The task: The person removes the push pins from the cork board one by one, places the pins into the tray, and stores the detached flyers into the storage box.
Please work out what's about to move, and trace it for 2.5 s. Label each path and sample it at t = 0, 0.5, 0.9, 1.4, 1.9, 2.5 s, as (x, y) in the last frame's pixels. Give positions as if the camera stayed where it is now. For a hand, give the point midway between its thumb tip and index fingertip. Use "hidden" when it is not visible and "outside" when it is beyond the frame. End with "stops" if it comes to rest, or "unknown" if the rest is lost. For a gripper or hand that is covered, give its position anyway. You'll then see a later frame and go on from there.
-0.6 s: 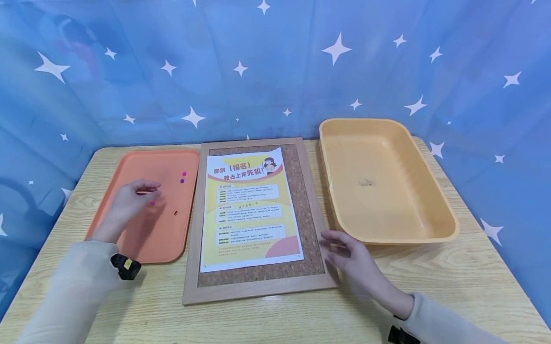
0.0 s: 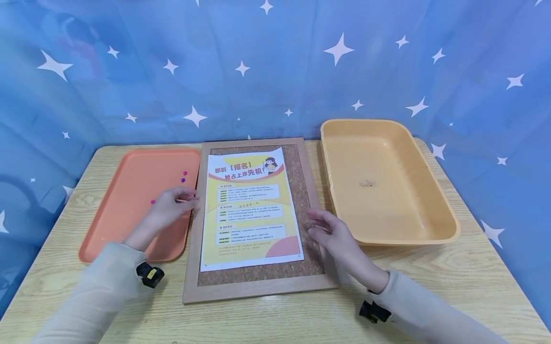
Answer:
yellow printed flyer: (250, 205) (250, 205) (250, 205) (249, 208) (250, 210) (258, 194)
left hand: (203, 198) (210, 202) (212, 203) (213, 201) (214, 203) (215, 192)
right hand: (316, 221) (308, 220) (304, 220) (302, 220) (301, 222) (314, 211)

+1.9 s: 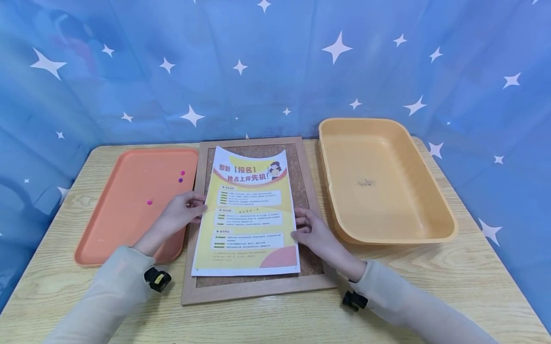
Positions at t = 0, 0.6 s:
yellow printed flyer: (249, 210) (257, 194)
left hand: (213, 203) (213, 192)
right hand: (300, 222) (313, 211)

